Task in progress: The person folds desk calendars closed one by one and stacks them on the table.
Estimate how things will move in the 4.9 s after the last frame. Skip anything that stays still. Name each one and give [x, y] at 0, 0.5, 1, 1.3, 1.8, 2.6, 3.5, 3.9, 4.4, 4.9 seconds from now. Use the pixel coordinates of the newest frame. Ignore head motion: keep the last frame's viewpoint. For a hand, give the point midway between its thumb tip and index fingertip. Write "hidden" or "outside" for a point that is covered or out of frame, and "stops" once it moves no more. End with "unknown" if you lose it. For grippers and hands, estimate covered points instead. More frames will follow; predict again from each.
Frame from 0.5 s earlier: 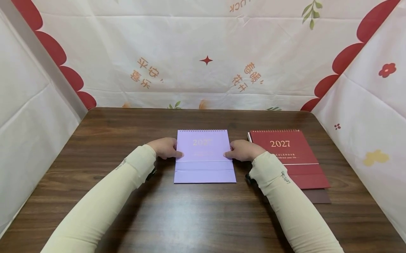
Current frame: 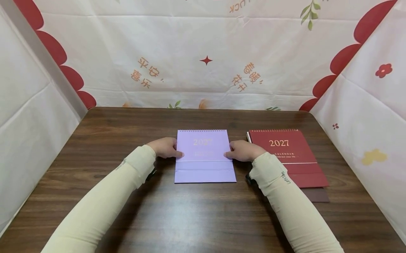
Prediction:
purple 2027 desk calendar: [204, 155] [204, 155] [204, 155] [204, 155] [204, 155] [204, 155] [204, 156] [205, 156] [214, 146] [254, 143]
left hand: [185, 154] [185, 154] [186, 147] [199, 143] [202, 146] unknown
right hand: [234, 155] [234, 154] [232, 144] [222, 140] [217, 144] [217, 144] [233, 148] [235, 151] [246, 133] [282, 130]

